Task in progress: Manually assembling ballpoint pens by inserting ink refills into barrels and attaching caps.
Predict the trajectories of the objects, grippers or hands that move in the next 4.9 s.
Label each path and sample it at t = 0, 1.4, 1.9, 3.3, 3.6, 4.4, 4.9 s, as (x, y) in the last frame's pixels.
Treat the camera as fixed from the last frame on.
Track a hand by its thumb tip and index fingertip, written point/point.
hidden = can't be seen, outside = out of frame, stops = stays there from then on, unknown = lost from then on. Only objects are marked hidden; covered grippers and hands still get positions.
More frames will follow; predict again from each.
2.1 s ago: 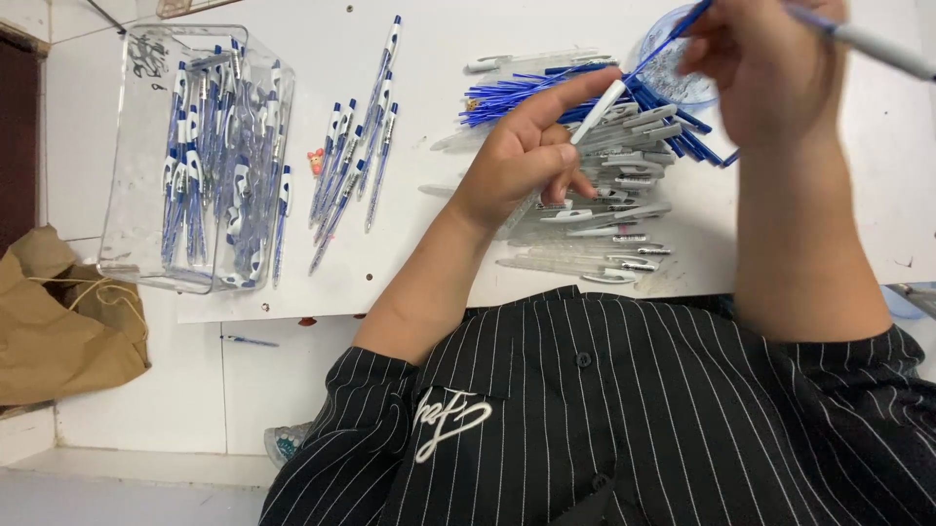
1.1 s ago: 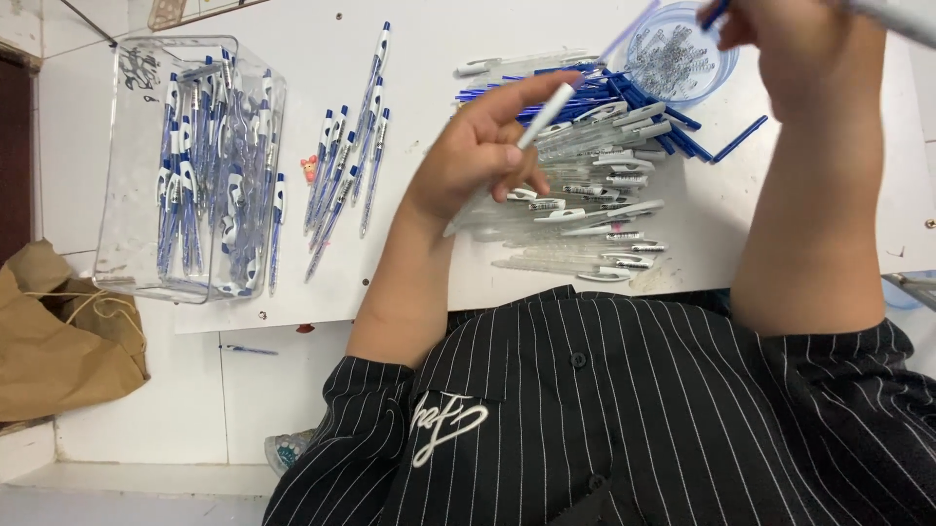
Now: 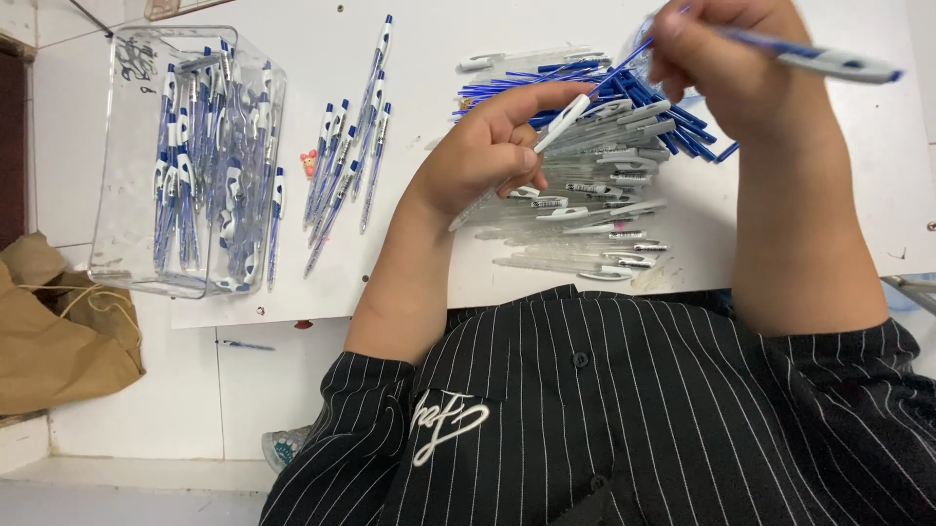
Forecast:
blue and white ballpoint pen: (782, 53) (776, 34) (769, 37) (756, 48) (748, 54) (746, 105) (696, 121)
clear pen barrel with white clip: (524, 158) (610, 118) (632, 113) hidden hidden hidden hidden
clear pen with white clip: (376, 165) (376, 165) (376, 165) (376, 165) (367, 147) (575, 79) (570, 99)
left hand: (529, 165)/(588, 90) (618, 108)/(672, 63) (653, 84)/(640, 61) (369, 134)/(354, 123) (379, 151)/(370, 162) (564, 74)/(596, 62) (561, 89)/(593, 55)
right hand: (663, 30)/(659, 61) (725, 21)/(714, 11) (727, 25)/(716, 23) (689, 25)/(695, 8) (687, 36)/(694, 18) (646, 60)/(627, 41) (586, 106)/(591, 93)

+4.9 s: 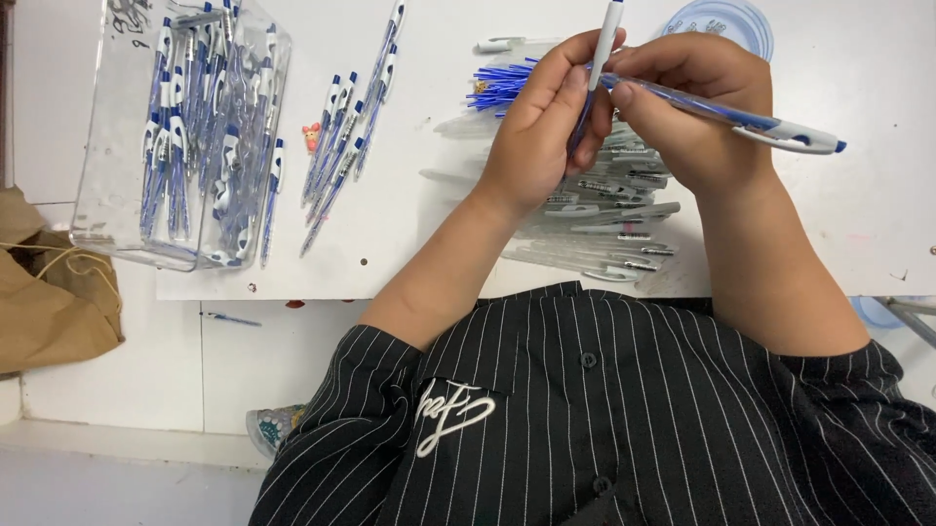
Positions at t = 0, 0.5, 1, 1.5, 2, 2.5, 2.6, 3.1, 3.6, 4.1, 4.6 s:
blue and white ballpoint pen: (724, 114) (773, 100) (795, 62) (749, 100) (778, 104) (778, 76) (781, 74) (746, 120) (761, 98) (767, 85) (744, 132)
clear pen with white clip: (594, 80) (598, 75) (615, 128) (588, 128) (595, 133) (607, 141) (607, 141) (589, 130) (624, 142) (599, 153) (620, 92)
dark blue pen plunger: hidden outside (677, 54) (631, 17) (633, 24) (668, 62) (669, 55) (636, 11) (670, 67) (716, 111) hidden
left hand: (585, 70)/(621, 36) (593, 78)/(624, 45) (625, 108)/(661, 64) (595, 93)/(635, 33) (600, 104)/(638, 40) (622, 118)/(664, 63) (616, 115)/(663, 63) (597, 97)/(629, 36) (625, 122)/(657, 53) (615, 120)/(649, 79) (562, 70)/(553, 63)
right hand: (610, 90)/(617, 75) (683, 53)/(658, 36) outside/(682, 32) (664, 61)/(626, 56) (714, 39)/(659, 27) (689, 27)/(665, 49) (708, 6)/(671, 30) (651, 72)/(623, 53) (698, 30)/(671, 24) (702, 78)/(711, 78) (627, 128)/(629, 61)

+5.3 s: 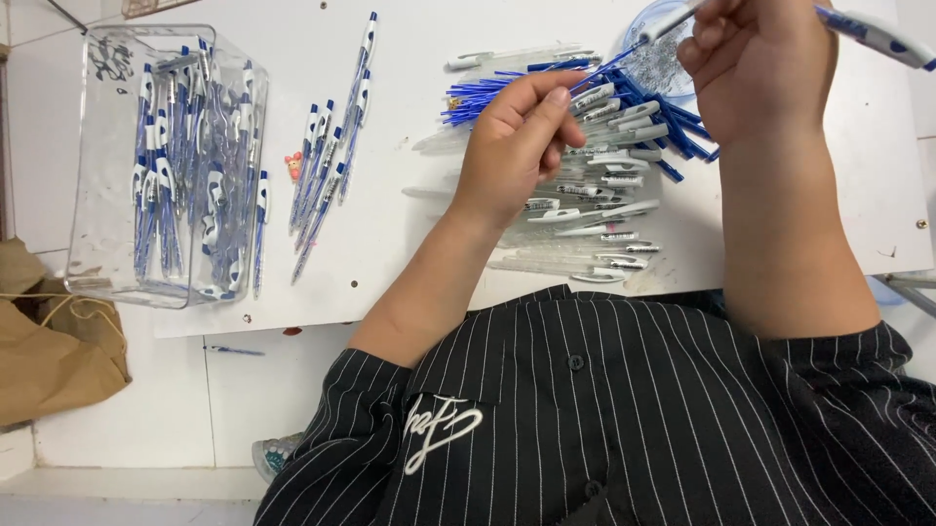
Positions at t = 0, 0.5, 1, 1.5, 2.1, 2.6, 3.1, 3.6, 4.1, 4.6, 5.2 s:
blue and white ballpoint pen: (848, 28) (881, 22) (807, 51) (669, 148) (610, 175) (622, 170) (631, 159) (692, 133) (677, 134) (659, 144) (708, 100)
clear pen with white clip: (693, 9) (708, 7) (719, 19) (603, 77) (533, 143) hidden hidden hidden hidden hidden hidden
thin blue ink refill: (592, 76) (599, 73) (526, 89) (483, 116) hidden hidden hidden hidden hidden hidden hidden
clear pen with white clip: (363, 63) (363, 63) (363, 63) (363, 63) (363, 63) (362, 54) (438, 77) (545, 110) (546, 117) (546, 114) (543, 169)
dark blue pen plunger: hidden hidden hidden hidden hidden hidden hidden hidden hidden (547, 44) (601, 89)
left hand: (562, 95)/(585, 79) (564, 95)/(583, 78) (516, 90)/(528, 82) (472, 118)/(476, 113) (341, 125)/(329, 129) (349, 66)/(346, 68) (336, 61)/(337, 58) (537, 111)/(560, 66) (543, 121)/(554, 73) (550, 131)/(545, 83) (547, 181)/(589, 99)
right hand: outside/(737, 5) outside outside/(769, 11) (583, 88)/(607, 87) (547, 148)/(545, 122) (557, 125)/(558, 114) (563, 109)/(567, 106) (613, 80)/(586, 66) (576, 113)/(580, 89) (567, 121)/(557, 110) (619, 45)/(606, 73)

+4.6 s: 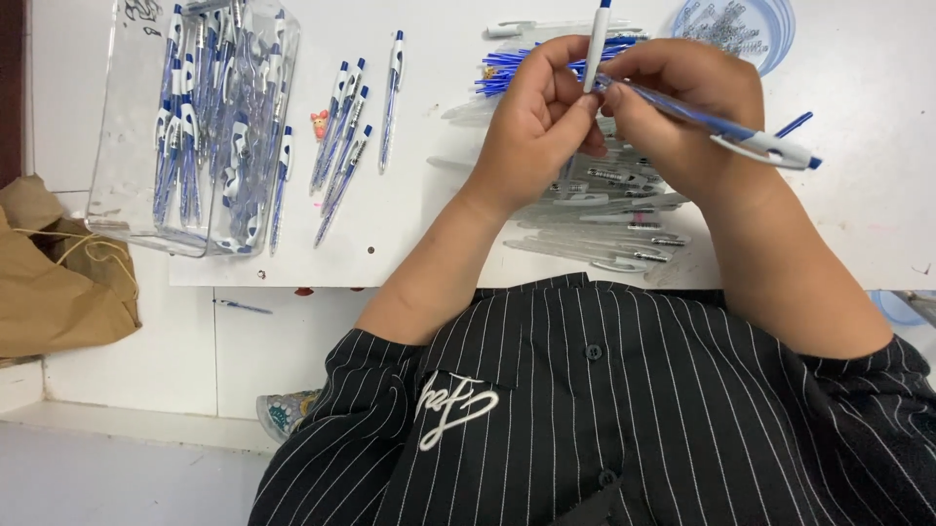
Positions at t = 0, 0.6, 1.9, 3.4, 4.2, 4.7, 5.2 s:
blue and white ballpoint pen: (712, 123) (772, 78) (839, 45) (889, 58) hidden hidden hidden
clear pen with white clip: (589, 85) (581, 142) (569, 141) (706, 48) hidden hidden hidden
dark blue pen plunger: (605, 4) (658, 58) (744, 48) hidden hidden hidden hidden
thin blue ink refill: hidden hidden hidden (659, 65) (630, 43) (639, 47) (559, 78)
left hand: (597, 101)/(597, 48) (588, 153)/(643, 68) (580, 145)/(618, 57) (590, 92)/(612, 77) (581, 67)/(599, 59) (614, 48)/(614, 63) (548, 77)/(545, 78)
right hand: (616, 91)/(607, 78) (684, 11)/(664, 42) (735, 34)/(745, 41) (768, 10)/(727, 21) unknown

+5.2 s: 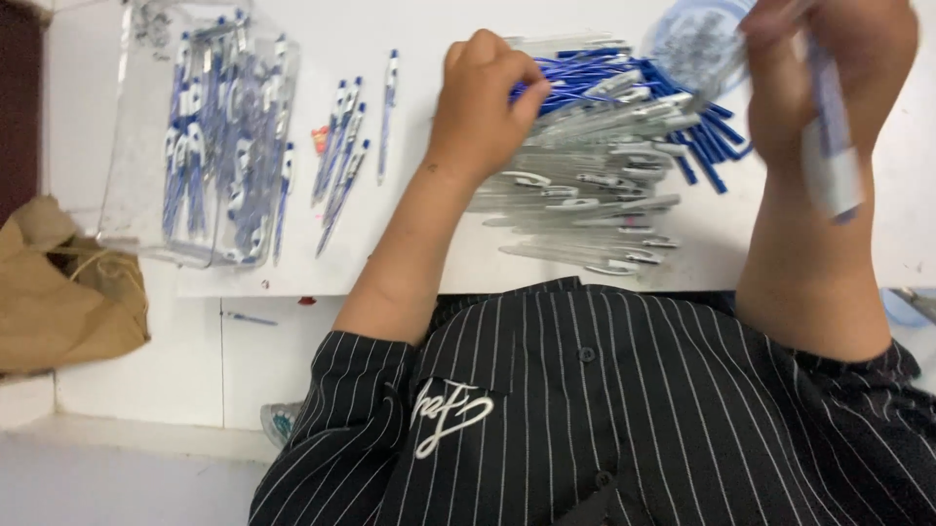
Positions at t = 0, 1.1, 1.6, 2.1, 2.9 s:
blue and white ballpoint pen: hidden (687, 180) (723, 141) (694, 163) (781, 90)
clear pen with white clip: (342, 197) (313, 155) (578, 88) (578, 111) (567, 150)
left hand: (545, 81)/(542, 82) (338, 149)/(342, 148) (564, 88)/(589, 51) (568, 107)/(586, 66) (572, 104)/(612, 65)

